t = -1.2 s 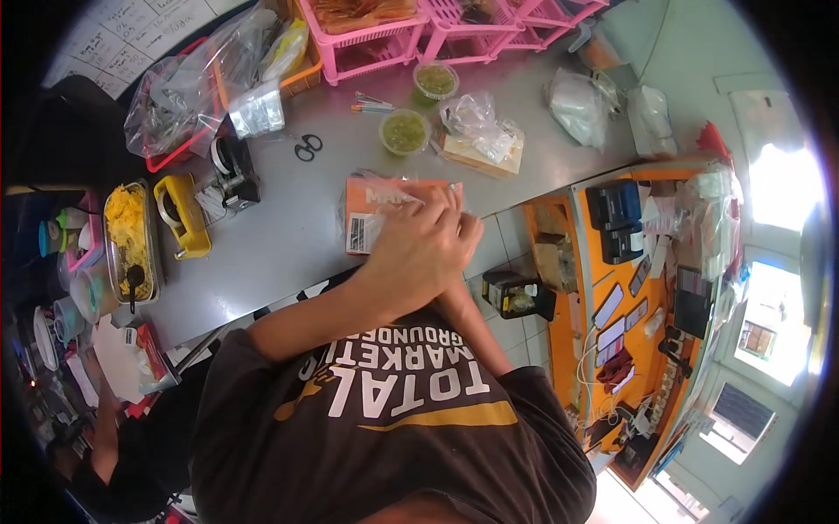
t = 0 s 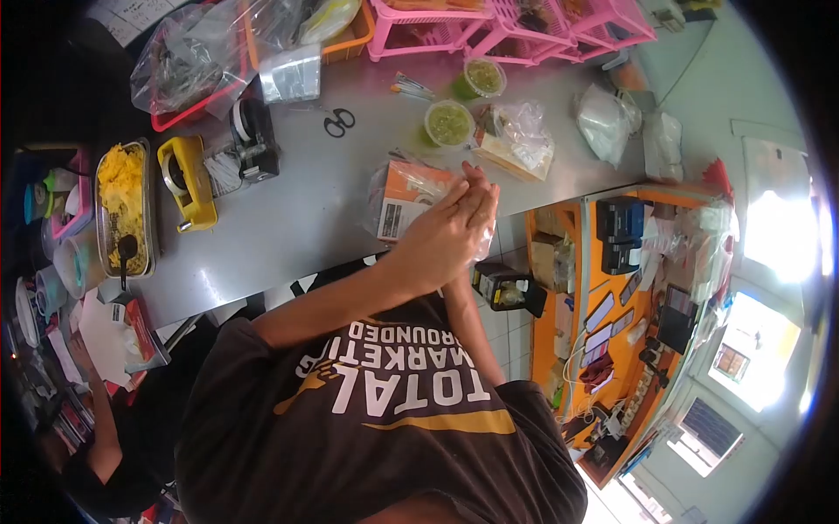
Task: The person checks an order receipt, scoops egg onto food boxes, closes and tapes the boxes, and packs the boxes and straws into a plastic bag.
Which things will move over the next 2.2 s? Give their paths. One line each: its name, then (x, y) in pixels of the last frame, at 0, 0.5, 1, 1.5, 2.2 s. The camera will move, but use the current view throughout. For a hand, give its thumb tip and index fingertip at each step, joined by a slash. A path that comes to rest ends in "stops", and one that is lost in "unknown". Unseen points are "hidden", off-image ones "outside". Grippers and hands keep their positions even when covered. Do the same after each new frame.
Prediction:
orange and navy food box: (417, 203) (400, 199) (412, 256) (391, 351) (340, 272)
clear plastic bag: (426, 199) (415, 198) (421, 253) (400, 366) (343, 264)
left hand: (469, 229)/(492, 189) (403, 218)/(383, 158) (329, 212)/(358, 206) (345, 352)/(323, 302) (330, 270)/(308, 225)
right hand: (443, 190)/(467, 168) (487, 176)/(458, 183) (591, 284)/(519, 290) (775, 275)/(693, 379) (492, 114)/(468, 223)

